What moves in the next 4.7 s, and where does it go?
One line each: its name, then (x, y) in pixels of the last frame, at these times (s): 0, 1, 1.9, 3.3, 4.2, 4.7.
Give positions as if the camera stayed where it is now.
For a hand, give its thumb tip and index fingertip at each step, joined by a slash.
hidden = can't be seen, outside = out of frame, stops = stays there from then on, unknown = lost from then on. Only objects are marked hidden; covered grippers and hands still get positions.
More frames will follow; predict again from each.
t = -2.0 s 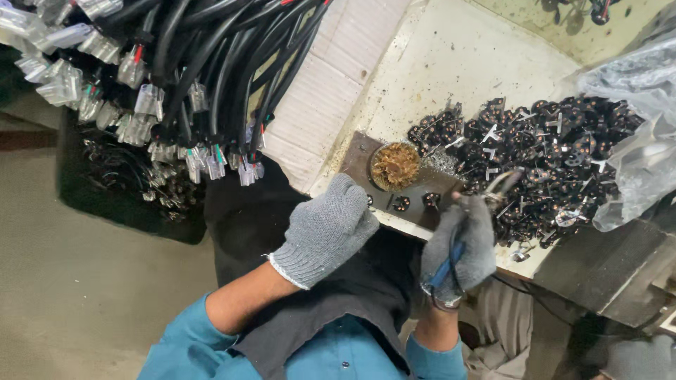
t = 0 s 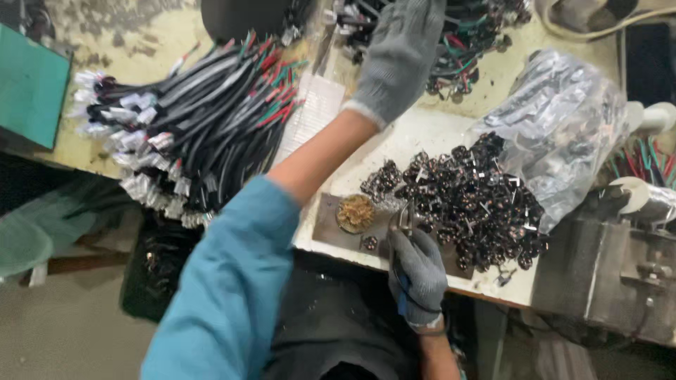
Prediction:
blue-handled soldering iron: (404, 264) (427, 292) (432, 297) (416, 298) (416, 291) (431, 284)
left hand: (406, 71)/(422, 28) (343, 286)/(353, 269) (365, 294)/(368, 292) (359, 287)/(360, 291) (366, 300)/(366, 297) (362, 301)/(359, 295)
right hand: (396, 248)/(394, 228) (395, 284)/(415, 262) (393, 301)/(421, 274) (385, 302)/(413, 275) (386, 291)/(420, 267) (401, 275)/(439, 261)

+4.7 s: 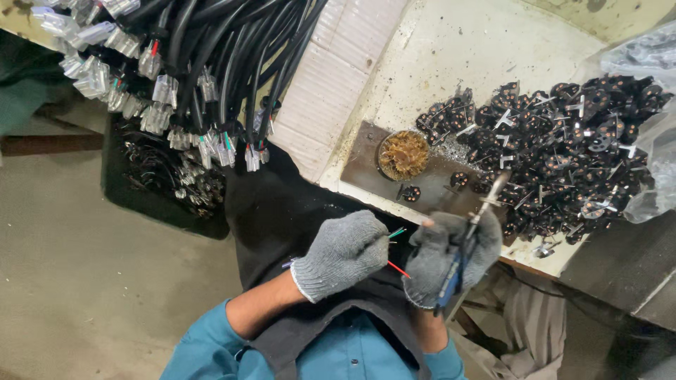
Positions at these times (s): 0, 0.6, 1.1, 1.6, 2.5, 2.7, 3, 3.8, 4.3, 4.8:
blue-handled soldering iron: (467, 241) (461, 232) (452, 242) (455, 263) (436, 267) (454, 260) (454, 262) (434, 267) (487, 237) (529, 258)
black cable with red and green leads: (387, 248) (383, 195) (384, 214) (398, 216) (396, 216) (397, 215) (397, 217) (398, 216) (393, 209) (395, 209)
left hand: (385, 248)/(382, 240) (383, 194)/(372, 196) (384, 215)/(379, 208) (400, 218)/(391, 208) (404, 224)/(387, 214) (402, 221)/(387, 213) (403, 221)/(388, 215) (407, 222)/(389, 213) (400, 210)/(386, 206) (405, 213)/(388, 209)
right hand: (433, 225)/(482, 217) (429, 216)/(473, 204) (472, 226)/(451, 206) (442, 255)/(446, 236) (419, 252)/(421, 243) (435, 252)/(439, 237) (443, 258)/(447, 235) (427, 252)/(427, 238) (471, 232)/(458, 213) (503, 251)/(499, 234)

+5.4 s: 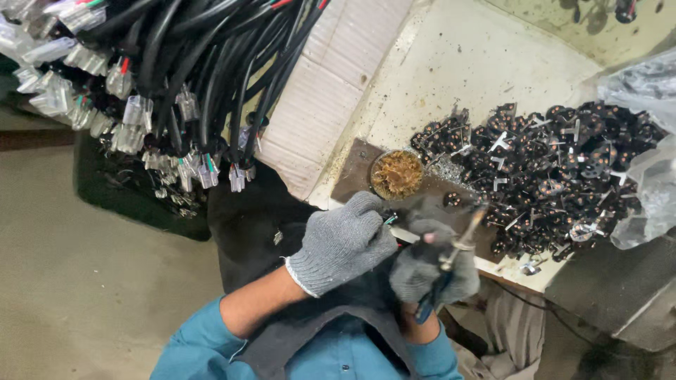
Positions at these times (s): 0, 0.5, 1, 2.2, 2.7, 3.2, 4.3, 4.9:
blue-handled soldering iron: (451, 264) (538, 311) (425, 262) (437, 259) (459, 240) (454, 246) (426, 250) (409, 246)
black cable with red and green leads: (386, 226) (386, 228) (370, 241) (385, 253) (371, 213) (382, 225) (382, 234) (377, 222)
small round black switch: (389, 217) (388, 215) (388, 228) (393, 240) (375, 223) hidden (392, 243) (385, 225)
left hand: (394, 236)/(378, 227) (388, 232)/(373, 228) (374, 262)/(381, 242) (386, 269)/(383, 255) (369, 217)/(366, 214) (381, 222)/(366, 219) (373, 238)/(370, 230) (371, 230)/(375, 223)
right hand: (417, 248)/(427, 231) (501, 285)/(515, 230) (396, 257)/(407, 251) (409, 251)/(450, 233) (434, 228)/(469, 222) (429, 228)/(446, 223) (394, 244)/(412, 226) (385, 229)/(398, 228)

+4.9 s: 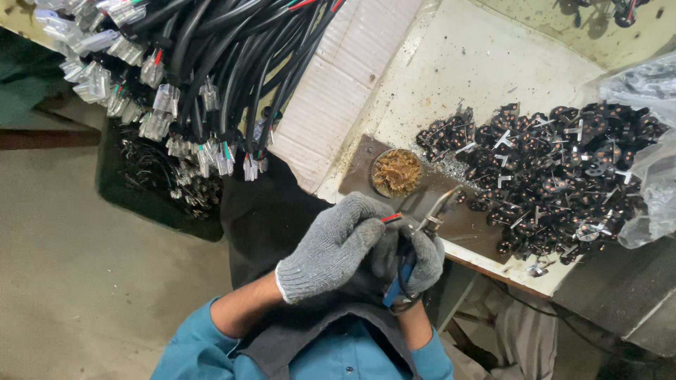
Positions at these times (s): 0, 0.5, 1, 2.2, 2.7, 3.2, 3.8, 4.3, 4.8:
blue-handled soldering iron: (415, 246) (420, 242) (420, 242) (424, 275) (444, 270) (435, 276) (434, 271) (452, 265) (494, 276)
small round black switch: (392, 224) (388, 210) stops
left hand: (378, 226)/(382, 220) (383, 227)/(374, 214) (391, 226)/(374, 215) (390, 226)/(371, 219) (390, 226)/(372, 217) (394, 229)/(377, 217) (390, 225)/(375, 215) stops
right hand: (392, 229)/(405, 227) (397, 226)/(427, 225) (408, 231)/(431, 223) (421, 259)/(421, 247) (432, 261)/(433, 246) (424, 264)/(424, 251) (426, 259)/(424, 242) (445, 262)/(440, 240) (492, 259)/(525, 263)

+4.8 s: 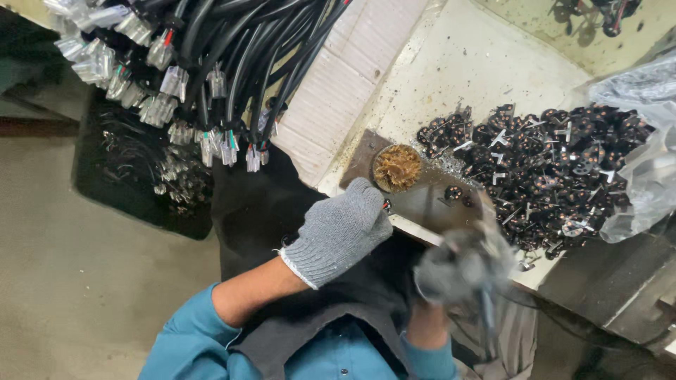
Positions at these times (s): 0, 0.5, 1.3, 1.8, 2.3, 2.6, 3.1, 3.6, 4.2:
blue-handled soldering iron: (488, 269) (460, 233) (459, 231) (466, 225) (437, 234) (493, 244) (473, 236) (463, 251) (391, 233)
black cable with red and green leads: (382, 207) (384, 208) (363, 188) (363, 190) (361, 190) (355, 192) stops
small round black switch: (387, 205) (387, 205) (367, 185) stops
small round black switch: (453, 193) (453, 194) (427, 196) (414, 197) (401, 198) (393, 199) stops
small round black switch: hidden hidden hidden hidden hidden hidden (462, 210) (434, 215) (416, 208)
left hand: (386, 219)/(373, 208) (387, 219)/(373, 209) (366, 197)/(353, 191) (366, 198)/(354, 191) (364, 197)/(352, 193) stops
right hand: (486, 253)/(516, 257) (451, 211)/(469, 199) (433, 202)/(475, 189) (429, 204)/(466, 198) (420, 211)/(438, 206) (467, 216)/(491, 211) (451, 214)/(476, 213) (443, 219)/(461, 213) (384, 219)/(390, 215)

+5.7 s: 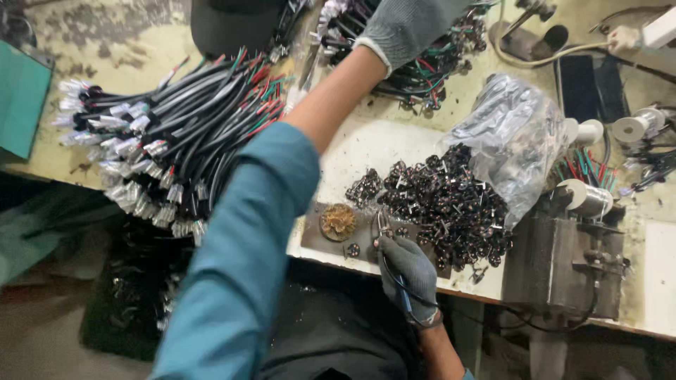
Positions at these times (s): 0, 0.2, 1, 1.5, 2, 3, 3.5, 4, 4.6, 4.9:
blue-handled soldering iron: (391, 264) (391, 260) (394, 263) (378, 266) (377, 264) (374, 262) (437, 292) (412, 280) (400, 279) (403, 286)
black cable with red and green leads: hidden hidden hidden hidden hidden hidden hidden (359, 294) (346, 285) (350, 286)
bundle of black cables with clear connectors: (180, 142) (180, 142) (180, 142) (180, 142) (193, 139) (218, 155) (216, 153) (204, 168) stops
left hand: (444, 16)/(455, 2) (429, 80)/(432, 60) (333, 319)/(338, 304) (230, 205)/(170, 188) (199, 119)/(133, 79) (212, 117)/(184, 114) (212, 127)/(200, 128) (340, 303)/(347, 294) (346, 293)/(343, 287) (348, 283)/(349, 285)
right hand: (382, 254)/(383, 241) (384, 254)/(384, 239) (382, 246)/(385, 233) (369, 253)/(371, 238) (375, 256)/(374, 237) (372, 249)/(375, 235) (420, 283)/(425, 260) (395, 291)/(410, 276) (371, 287)/(396, 265) (369, 302)/(391, 274)

